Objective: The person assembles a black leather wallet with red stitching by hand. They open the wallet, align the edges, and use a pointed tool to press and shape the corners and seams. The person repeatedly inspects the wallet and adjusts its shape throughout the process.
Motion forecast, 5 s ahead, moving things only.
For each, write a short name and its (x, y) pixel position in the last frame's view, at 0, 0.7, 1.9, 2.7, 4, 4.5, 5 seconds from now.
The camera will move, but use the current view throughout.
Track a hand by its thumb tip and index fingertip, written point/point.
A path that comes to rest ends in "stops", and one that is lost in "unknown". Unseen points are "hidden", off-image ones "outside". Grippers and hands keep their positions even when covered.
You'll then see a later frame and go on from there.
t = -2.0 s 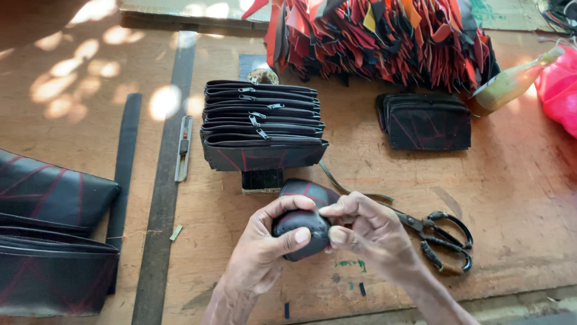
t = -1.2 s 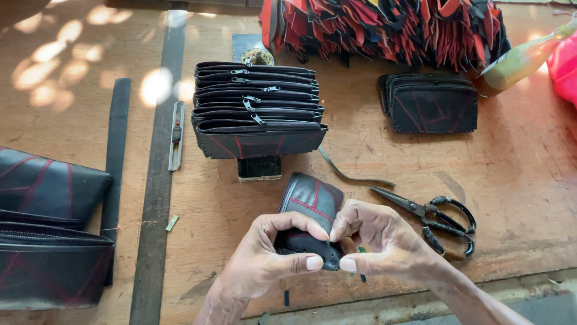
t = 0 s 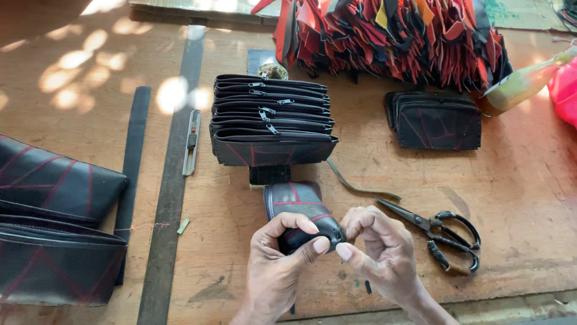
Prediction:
black leather wallet with red stitching: (302, 218) (316, 224) (316, 214) (309, 219) (302, 213) (305, 213) (309, 215)
left hand: (323, 244)/(312, 233) (312, 242)/(301, 224) (309, 245)/(292, 205) (303, 263)/(286, 216) (300, 263)/(289, 218) (304, 266)/(294, 220) (312, 267)/(296, 224)
right hand: (341, 251)/(351, 241) (350, 236)/(351, 236) (319, 263)/(327, 219) (319, 268)/(313, 234) (319, 260)/(311, 234) (320, 264)/(318, 242) (316, 265)/(319, 241)

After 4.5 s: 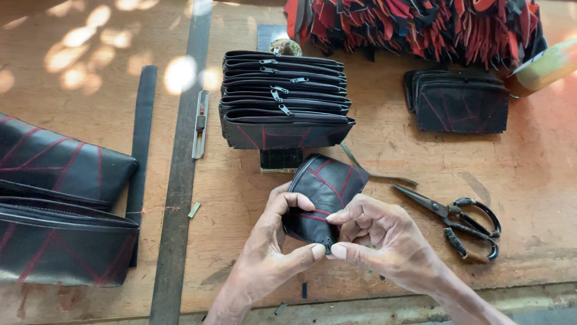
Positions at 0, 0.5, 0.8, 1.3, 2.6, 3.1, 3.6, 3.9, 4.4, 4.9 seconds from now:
black leather wallet with red stitching: (322, 199) (327, 200) (322, 199) (321, 196) (330, 195) (322, 214) (303, 208) (305, 223) stops
left hand: (322, 253)/(310, 206) (329, 255)/(313, 209) (315, 245)/(308, 202) (331, 231)/(316, 199) (333, 222)/(340, 192) (317, 246)/(329, 216) (323, 247)/(318, 216) (244, 212)/(276, 206) (247, 196)/(273, 198) (282, 193)/(308, 202)
right hand: (338, 251)/(335, 229) (334, 253)/(337, 228) (337, 242)/(327, 217) (340, 230)/(336, 211) (342, 223)/(348, 212) (361, 246)/(358, 230) (348, 243)/(353, 233) (357, 254)/(371, 194) (358, 256)/(361, 205) (360, 270)/(375, 213)

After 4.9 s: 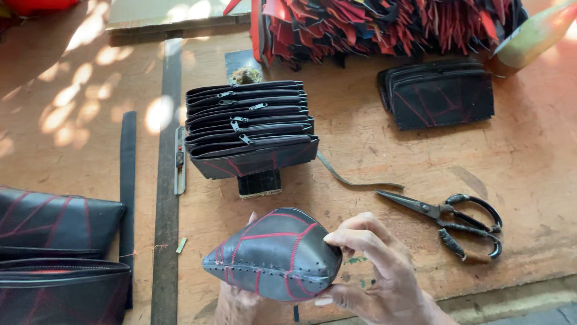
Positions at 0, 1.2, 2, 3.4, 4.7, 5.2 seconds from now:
black leather wallet with red stitching: (275, 255) (302, 229) (301, 252) (259, 248) (253, 252) (261, 250)
thin black leather strip: (350, 184) (350, 194) (454, 226) (301, 249) (305, 258) (329, 243)
left hand: (258, 220)/(285, 225) (298, 258)/(300, 246) (302, 287)/(300, 250) (282, 269)/(276, 248) (256, 290)/(266, 245) (266, 282)/(251, 264)
right hand: (318, 303)/(329, 240) (372, 212)/(369, 198) (563, 171)/(569, 153) (292, 267)/(313, 255) (303, 281)/(298, 260) (336, 251)/(348, 235)

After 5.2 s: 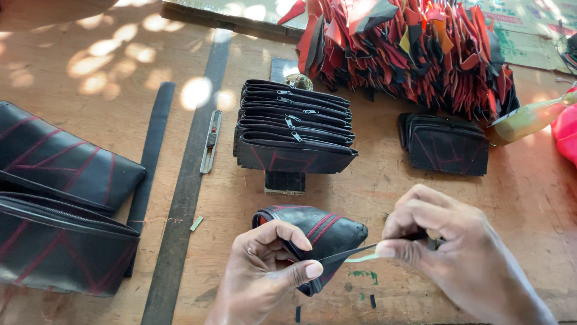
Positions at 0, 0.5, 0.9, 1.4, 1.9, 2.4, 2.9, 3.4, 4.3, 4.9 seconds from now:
black leather wallet with red stitching: (316, 239) (308, 238) (308, 238) (305, 237) (301, 239) (298, 229) (297, 232) (298, 236) (316, 235) (300, 229)
thin black leather strip: (370, 246) (374, 241) (368, 232) (361, 229) (358, 236) (351, 254) (352, 249) (354, 238) (326, 272) (295, 268)
left hand: (318, 268)/(302, 250) (304, 265)/(284, 251) (304, 264)/(284, 251) (302, 263)/(282, 251) (321, 259)/(285, 237) (320, 248)/(286, 230) (323, 252)/(288, 237) (316, 251)/(281, 233) (297, 280)/(282, 243) (291, 280)/(286, 246)
right hand: (386, 253)/(398, 241) (394, 252)/(389, 234) (384, 239)/(384, 232) (379, 232)/(378, 226) (365, 233)/(372, 237) (360, 256)/(375, 258) (367, 244)/(375, 246) (368, 233)/(368, 239) (331, 269)/(326, 271) (295, 271)/(293, 262)

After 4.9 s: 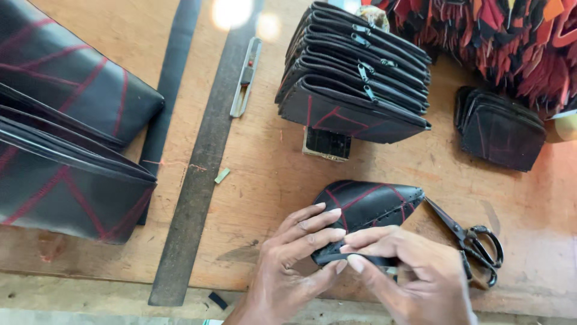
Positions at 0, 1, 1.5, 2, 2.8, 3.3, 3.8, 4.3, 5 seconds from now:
black leather wallet with red stitching: (362, 213) (374, 212) (377, 208) (381, 207) (378, 211) (380, 211) (379, 210) (379, 210) (383, 210)
thin black leather strip: (352, 257) (360, 265) (362, 254) (368, 248) (364, 240) (376, 230) (375, 227) (374, 228) (380, 225)
left hand: (342, 267)/(343, 230) (348, 273)/(351, 231) (343, 266)/(356, 227) (343, 259)/(356, 226) (343, 255)/(354, 211) (352, 246)/(351, 194) (353, 245)/(352, 191) (355, 246)/(352, 193) (364, 238)/(363, 188)
right hand: (353, 262)/(353, 252) (375, 264)/(374, 251) (376, 254)/(383, 255) (381, 247)/(388, 240) (379, 237)/(386, 230) (391, 228)/(401, 218) (391, 227)/(401, 215) (390, 229)/(398, 218) (390, 224)/(401, 215)

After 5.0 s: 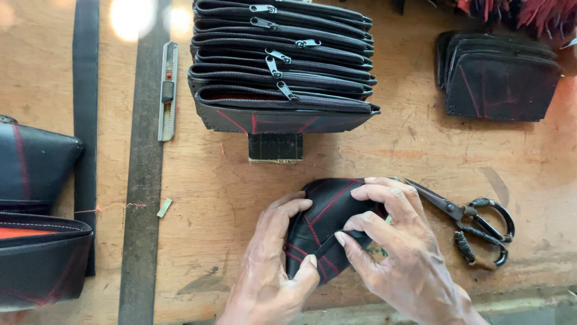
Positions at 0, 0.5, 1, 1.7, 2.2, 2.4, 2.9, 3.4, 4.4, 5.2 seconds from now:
black leather wallet with red stitching: (330, 226) (336, 226) (334, 243) (336, 245) (338, 245) (340, 252) (351, 242) (355, 234) (357, 243) (340, 303)
thin black leather strip: (326, 245) (332, 240) (346, 244) (350, 233) (350, 234) (369, 224) (388, 203) (390, 199) (398, 227) outside
left hand: (310, 263)/(304, 203) (324, 251)/(316, 192) (336, 256)/(327, 194) (330, 251)/(324, 193) (331, 251)/(328, 198) (361, 234)/(355, 180) (366, 222)/(365, 181) (364, 222)/(364, 178) (315, 271)/(351, 190) outside/(377, 304)
right hand: (341, 240)/(350, 229) (345, 242)/(356, 230) (359, 244)/(374, 232) (373, 224)/(385, 216) (372, 227)/(385, 216) (370, 227)/(384, 216) (412, 194)/(430, 186) (413, 182)/(423, 178) (421, 225)/(412, 216) outside

